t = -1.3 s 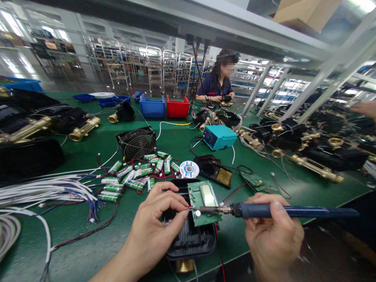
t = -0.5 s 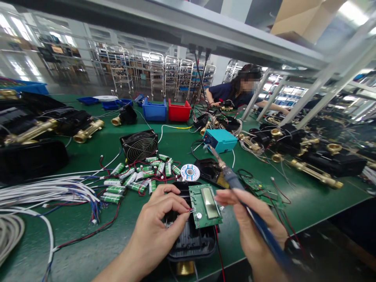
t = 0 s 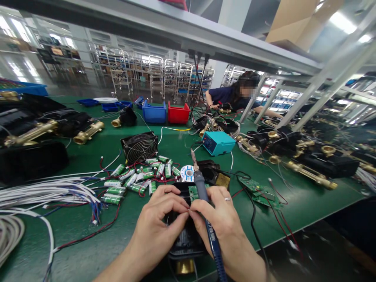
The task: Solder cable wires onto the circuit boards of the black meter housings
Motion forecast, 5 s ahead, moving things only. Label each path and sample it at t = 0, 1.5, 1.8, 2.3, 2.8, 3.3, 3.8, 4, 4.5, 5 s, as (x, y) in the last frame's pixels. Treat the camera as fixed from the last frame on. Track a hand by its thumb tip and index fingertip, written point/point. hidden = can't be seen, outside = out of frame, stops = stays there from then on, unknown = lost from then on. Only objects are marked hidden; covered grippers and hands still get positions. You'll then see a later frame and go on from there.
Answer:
blue soldering iron: (206, 211) (262, 203) (258, 205) (257, 205) (266, 202) (222, 209) (223, 209) (223, 208) (221, 196) hidden
green circuit board with LCD: (196, 196) (204, 205) (204, 205) (204, 205) (204, 205) (204, 205) (205, 205) (205, 204) (206, 202) hidden
white cable with colored wire ends: (38, 216) (38, 216) (38, 216) (38, 216) (38, 216) (38, 216) (38, 216) (38, 216) (38, 216) (31, 214)
thin grey meter lead: hidden hidden hidden hidden hidden hidden (152, 249) (160, 242) (139, 235) (138, 255)
left hand: (185, 207)/(188, 218) (185, 208)/(187, 218) (185, 208)/(187, 220) (185, 208)/(187, 218) (185, 210)/(187, 220) (185, 207)/(187, 218) (167, 202)/(170, 206) (159, 241)/(163, 237) (137, 235)/(144, 222) (15, 265)/(49, 243)
right hand: (194, 206)/(190, 211) (274, 190)/(256, 196) (267, 189)/(252, 199) (263, 189)/(250, 200) (274, 191)/(256, 192) (204, 212)/(211, 188) (207, 210)/(212, 191) (209, 209)/(214, 191) (203, 203)/(207, 190) unknown

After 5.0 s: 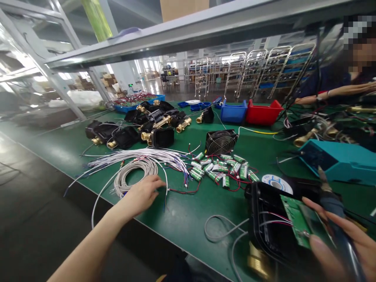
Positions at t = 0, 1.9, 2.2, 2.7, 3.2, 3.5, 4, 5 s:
blue soldering iron: hidden (351, 249) (350, 248) (323, 227) (314, 201) (289, 194) (296, 198) (298, 201)
green circuit board with LCD: hidden (313, 228) (312, 228) (293, 216) (287, 210) (289, 215) stops
white cable with colored wire ends: (161, 167) (188, 171) (188, 174) (192, 162) (190, 169) (193, 168) (199, 169) (200, 170)
left hand: (157, 188)/(167, 186) (161, 153)/(151, 137) (205, 216)/(214, 217) (239, 177)/(237, 186) (251, 172)/(251, 185) (251, 183)/(256, 195) (250, 186)/(259, 198) (249, 186)/(258, 194)

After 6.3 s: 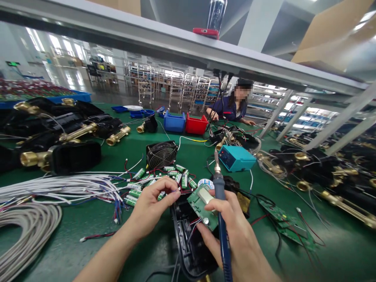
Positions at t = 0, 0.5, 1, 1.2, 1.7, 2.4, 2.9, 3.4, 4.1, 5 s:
blue soldering iron: (222, 215) (212, 197) (242, 210) (242, 214) (237, 214) (235, 214) (234, 213) (238, 203) (176, 209) (191, 206)
green circuit board with LCD: (203, 207) (191, 200) stops
white cable with colored wire ends: (123, 188) (121, 183) (124, 181) (125, 181) (127, 180) (127, 181) (127, 180) (124, 182) (117, 183) (115, 184)
left hand: (179, 191)/(176, 196) (176, 196)/(171, 200) (175, 195)/(170, 197) (174, 196)/(170, 197) (174, 196)/(170, 198) (174, 196)/(170, 199) (174, 196)/(170, 199) (174, 196)/(170, 199) (171, 199)/(167, 197) (178, 191)/(172, 194)
right hand: (206, 218)/(203, 208) (195, 216)/(198, 193) (253, 211)/(240, 199) (243, 203)/(232, 203) (238, 203)/(226, 206) (236, 202)/(222, 205) (235, 202)/(223, 206) (241, 204)/(237, 191) (167, 194)/(165, 198) (182, 188)/(183, 193)

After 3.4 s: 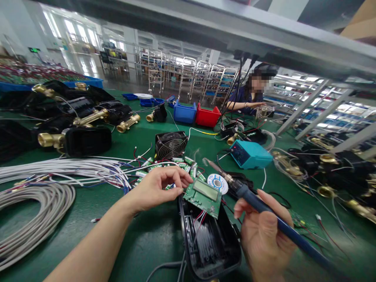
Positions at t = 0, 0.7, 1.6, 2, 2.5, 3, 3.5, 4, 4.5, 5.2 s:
blue soldering iron: (261, 208) (186, 205) (202, 203) (261, 201) (256, 213) (210, 211) (208, 210) (218, 209) (270, 221) (257, 227)
green circuit board with LCD: (203, 197) (203, 197) (203, 197) (203, 197) (203, 197) (193, 189) (191, 188) (196, 191) (203, 197) (203, 197)
white cable with colored wire ends: (132, 171) (125, 171) (123, 172) (125, 172) (131, 171) (130, 171) (126, 171) (129, 171) (133, 168) (134, 169)
right hand: (265, 211)/(260, 195) (176, 187)/(174, 191) (193, 183)/(194, 188) (254, 192)/(252, 175) (236, 201)/(238, 192) (193, 192)/(192, 198) (193, 190)/(189, 194) (201, 190)/(195, 190) (275, 216)/(257, 207) (260, 218)/(244, 211)

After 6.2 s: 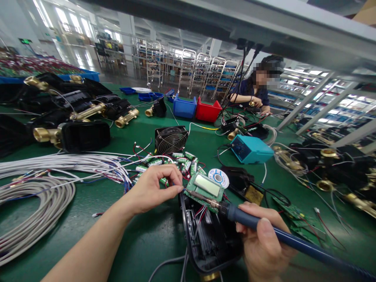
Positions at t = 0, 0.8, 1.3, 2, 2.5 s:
blue soldering iron: (256, 223) (258, 219) (256, 207) (260, 207) (245, 197)
right hand: (258, 213)/(242, 208) (262, 208)/(246, 205) (257, 194)/(243, 198) (262, 195)/(246, 198) (225, 196)/(222, 183)

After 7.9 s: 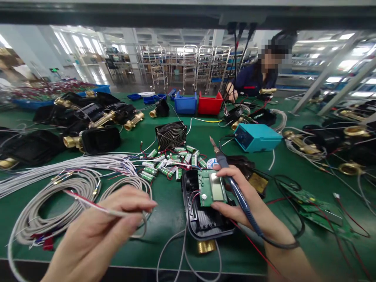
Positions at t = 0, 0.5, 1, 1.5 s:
coiled grey cable with red and blue tags: (125, 202) (123, 205) (123, 212) (122, 212)
thin grey meter lead: (167, 244) (182, 222) (165, 206) (164, 199)
left hand: (139, 208)/(149, 208) (197, 232)/(193, 232) (188, 233)/(195, 217) (187, 216)/(188, 217)

